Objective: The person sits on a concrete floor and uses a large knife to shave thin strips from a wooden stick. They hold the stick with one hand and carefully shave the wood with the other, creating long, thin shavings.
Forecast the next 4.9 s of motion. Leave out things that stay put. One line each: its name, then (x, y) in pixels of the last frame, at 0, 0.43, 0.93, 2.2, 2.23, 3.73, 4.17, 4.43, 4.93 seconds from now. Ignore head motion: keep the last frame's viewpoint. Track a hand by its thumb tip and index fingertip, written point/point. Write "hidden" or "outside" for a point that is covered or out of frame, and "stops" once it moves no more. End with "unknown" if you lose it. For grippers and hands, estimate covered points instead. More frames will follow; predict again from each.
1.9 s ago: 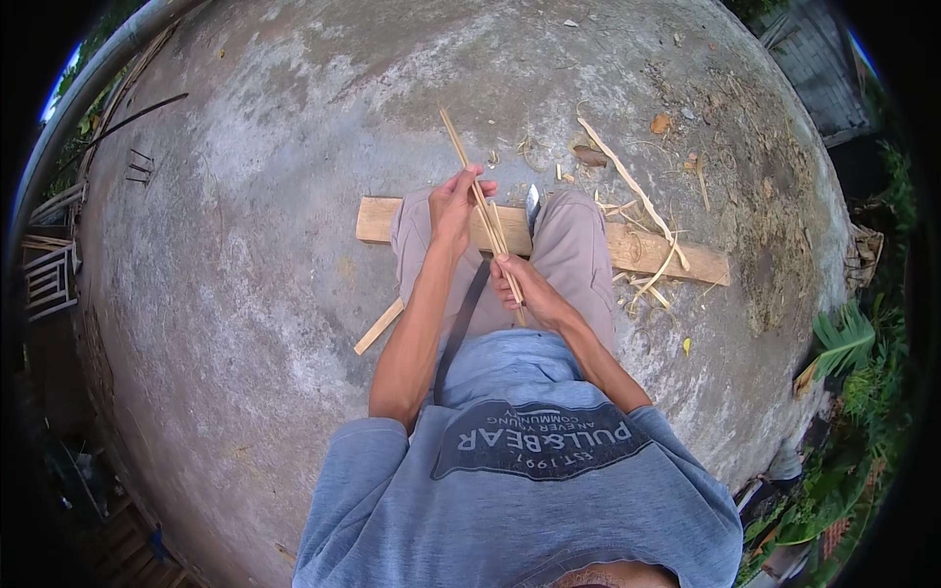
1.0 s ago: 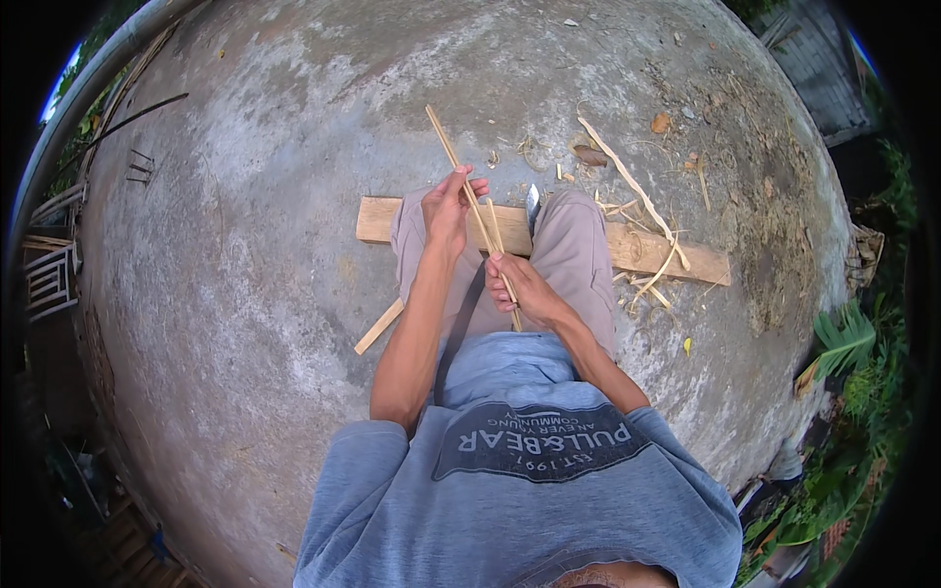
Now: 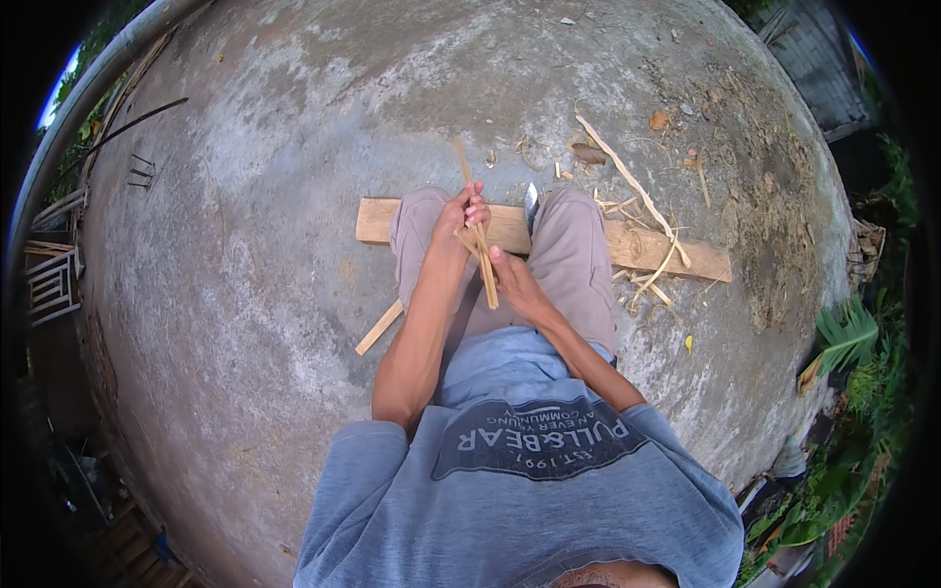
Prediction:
bunch of thin bamboo strips: (478, 232) (470, 237) (461, 241) (484, 207) (483, 207) (443, 224) (444, 225) (447, 221) (439, 216)
left hand: (467, 184)/(477, 185) (460, 191)/(472, 191) (454, 191)/(469, 189) (482, 203)/(508, 212) (481, 203)/(507, 213) (500, 245)/(502, 258) (492, 243)/(501, 265) (495, 245)/(504, 267) (495, 243)/(507, 260)
right hand: (494, 245)/(486, 278) (485, 245)/(481, 277) (477, 252)/(462, 283) (505, 219)/(487, 244) (505, 220)/(486, 243) (517, 256)/(509, 244) (517, 251)/(510, 239) (517, 249)/(515, 245) (509, 248)/(509, 245)

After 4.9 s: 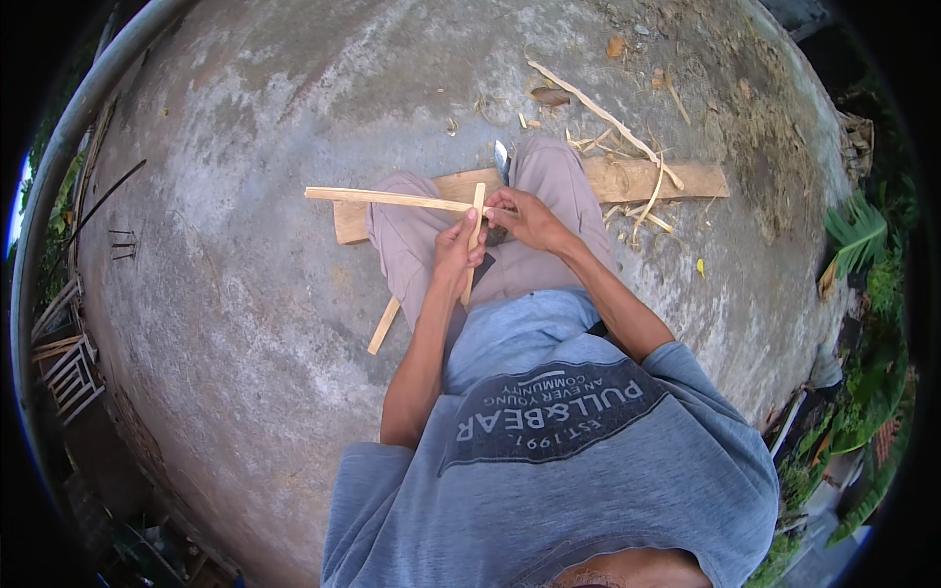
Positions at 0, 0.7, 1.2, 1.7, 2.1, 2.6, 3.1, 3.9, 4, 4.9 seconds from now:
bunch of thin bamboo strips: (407, 200) (413, 211) (415, 201) (424, 188) (417, 199) (435, 189) (288, 268) (287, 249) (286, 199) (361, 145)
left hand: (471, 212)/(488, 226) (478, 216)/(492, 224) (480, 212)/(491, 224) (476, 207)/(488, 220) (484, 220)/(495, 233) (493, 211)/(500, 237) (334, 251)/(344, 263) (327, 228)/(344, 241) (336, 185)/(351, 200) (407, 150)/(412, 170)
right hand: (487, 213)/(487, 209) (480, 195)/(483, 193) (485, 188)/(489, 196) (478, 184)/(478, 192) (480, 197)/(483, 208) (492, 190)/(493, 202) (490, 197)/(489, 199) (423, 258)/(423, 253) (386, 310)/(390, 301) (347, 374)/(375, 352)

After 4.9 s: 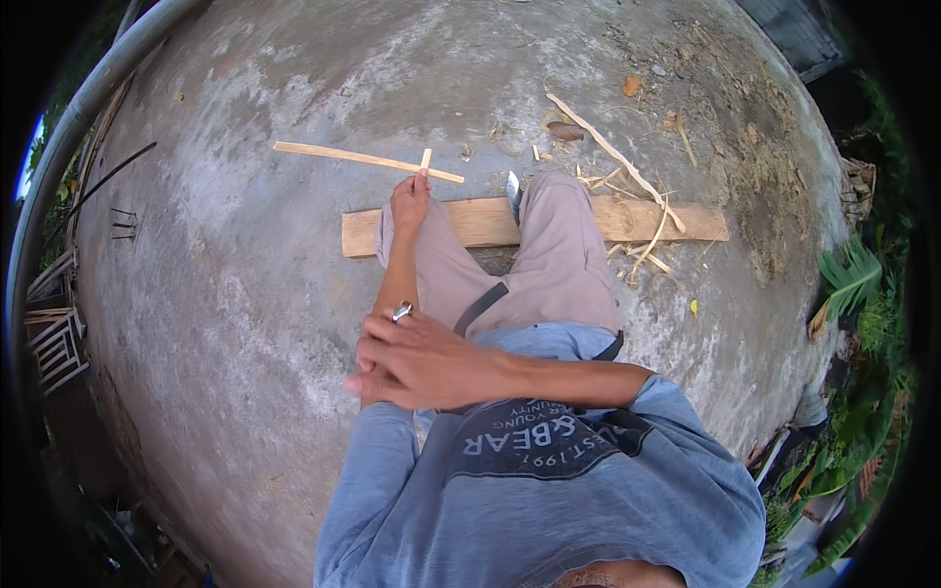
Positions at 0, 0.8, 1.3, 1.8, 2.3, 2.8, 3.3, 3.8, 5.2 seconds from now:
bunch of thin bamboo strips: (376, 160) (373, 167) (375, 175) (376, 174) (435, 151) (438, 157) (349, 205) (369, 193) (386, 211)
wavy carved wooden stick: (623, 160) (623, 160) (611, 153) (635, 155) (621, 125) (539, 122) (495, 116) (478, 108) (483, 172)
left hand: (421, 171)/(424, 191) (416, 176)/(418, 198) (407, 178)/(413, 198) (408, 180)/(412, 199) (476, 188)/(471, 209) (480, 195)/(477, 222) (405, 201)/(418, 220) (423, 199)/(435, 219) (430, 220)/(439, 239)
right hand: (355, 392)/(382, 371) (346, 398)/(371, 389) (652, 201)/(657, 198) (646, 216)/(653, 219) (653, 204)/(648, 214) (569, 207)/(557, 210) (541, 219)/(527, 239) (531, 223)/(519, 241) (494, 232)/(489, 244)

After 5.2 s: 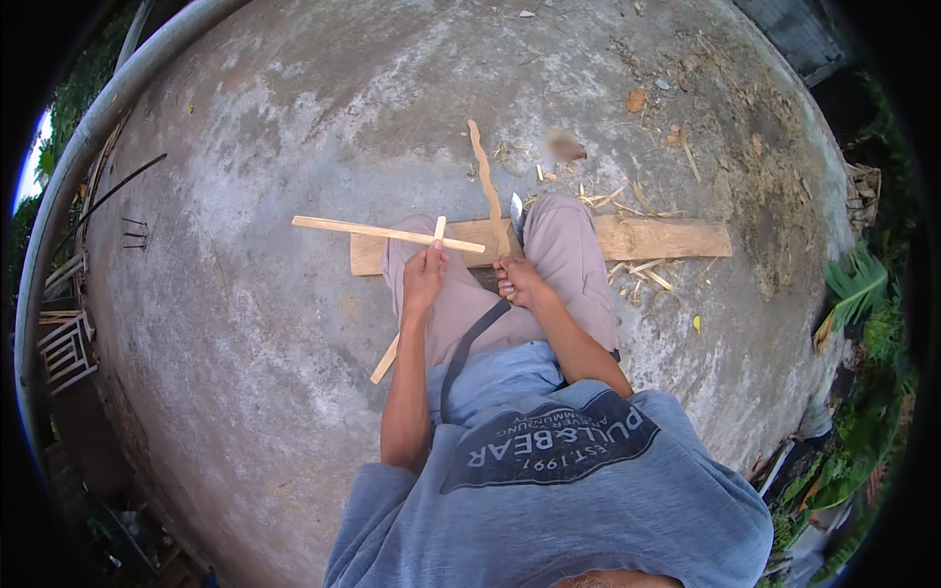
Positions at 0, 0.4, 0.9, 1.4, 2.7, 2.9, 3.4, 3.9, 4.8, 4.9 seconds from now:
bunch of thin bamboo strips: (394, 234) (394, 235) (392, 238) (392, 238) (402, 236) (396, 236) (402, 238) (421, 232) stops
wavy carved wooden stick: (490, 193) (484, 176) (475, 160) (492, 193) (628, 231) (724, 215) (717, 226) (689, 189) (664, 337) (706, 323)
right hand: (500, 253)/(495, 265) (498, 244)/(492, 255) (505, 232)/(502, 261) (508, 247)/(502, 267) (694, 278)/(693, 279) (747, 271)/(747, 272) (728, 271)/(729, 272) (712, 244)/(711, 245) (731, 373)/(733, 377) (754, 374)/(755, 379)

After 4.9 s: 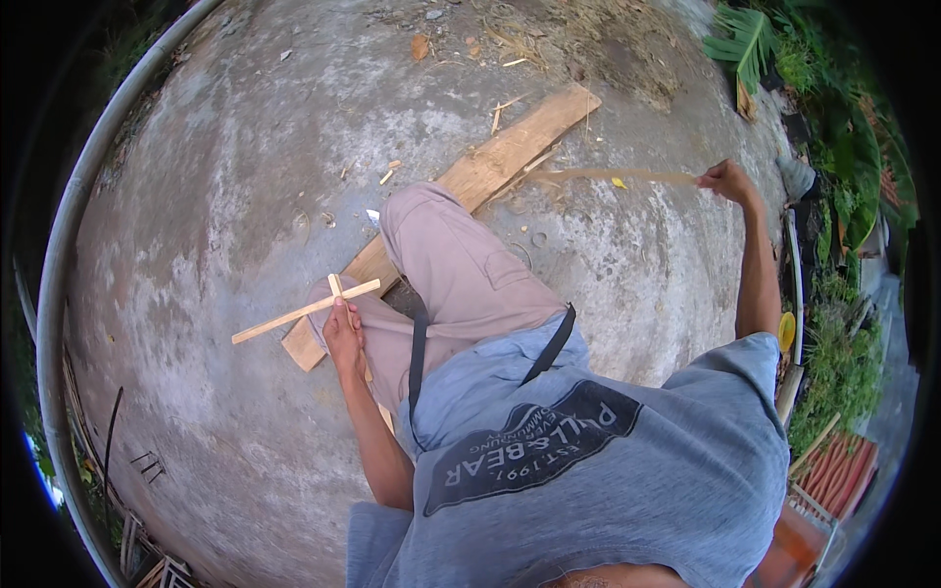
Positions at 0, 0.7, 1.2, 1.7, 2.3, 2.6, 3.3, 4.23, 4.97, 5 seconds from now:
bunch of thin bamboo strips: (310, 309) (254, 272) (290, 227) (262, 270) (285, 239) (276, 253) (290, 241) (296, 241) (316, 246) (313, 248)
wavy carved wooden stick: (617, 175) (621, 166) (524, 67) (512, 111) (484, 133) (583, 69) (614, 88) (661, 127) (608, 170) (570, 170)
left hand: (337, 300)/(355, 311) (292, 264)/(310, 279) (298, 226)/(310, 244) (295, 268)/(307, 288) (322, 248)/(328, 270) (313, 259)/(320, 281) (326, 253)/(330, 277) stops
right hand: (698, 183)/(703, 186) (701, 181)/(710, 190) (624, 109)/(621, 113) (559, 157)/(566, 158) (566, 148)/(571, 150) (600, 106)/(607, 112) (628, 131)/(633, 135) (653, 192)/(649, 205) (640, 249)/(635, 253) (625, 251)/(620, 255)

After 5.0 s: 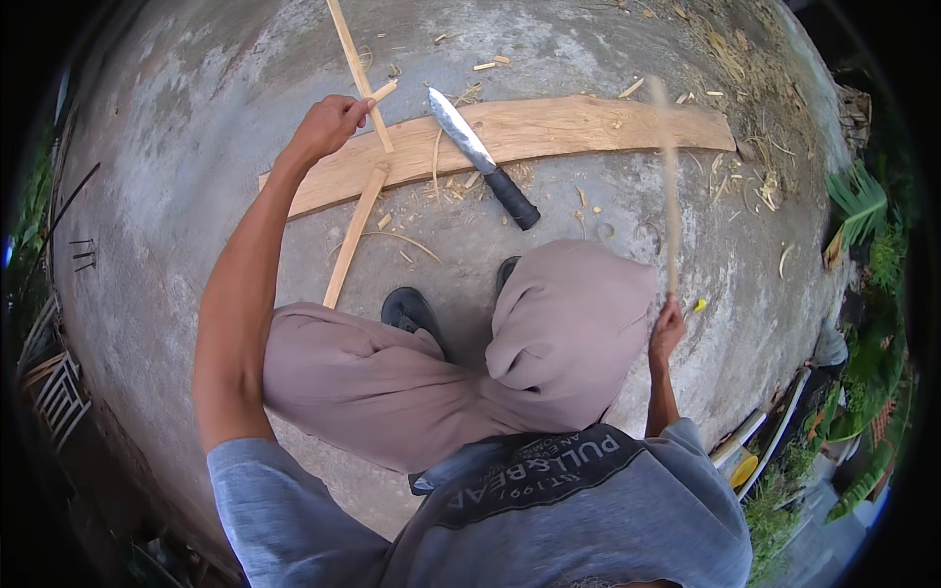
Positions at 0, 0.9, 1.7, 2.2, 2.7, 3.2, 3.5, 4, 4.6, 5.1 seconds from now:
bunch of thin bamboo strips: (362, 81) (323, 46) (223, 61) (233, 61) (269, 46) (377, 117) (390, 129) (394, 135) (332, 109) (282, 129)
wavy carved wooden stick: (672, 191) (374, 120) (773, 52) (292, 259) (410, 154) (495, 83) (511, 78) (524, 74) (520, 84) (520, 84)
flat bamboo slat: (354, 235) (354, 235) (354, 235) (337, 274) (399, 165) (481, 129) (489, 124) (468, 99) (487, 82) (430, 161)
left hand: (376, 100)/(355, 128) (343, 65)/(334, 89) (304, 45)/(312, 64) (322, 52)/(330, 73) (342, 55)/(343, 80) (375, 151)/(350, 173) (374, 164)/(351, 183) (377, 176)/(359, 183) (353, 134)/(355, 141) (278, 118)/(298, 139)
right hand: (674, 305)/(666, 305) (429, 203)/(447, 190) (695, 80)/(697, 96) (393, 215)/(370, 210) (481, 194)/(482, 190) (513, 162)/(506, 171) (535, 154)/(533, 161) (522, 163)/(528, 142) (518, 156)/(525, 156) (490, 220)/(496, 213)

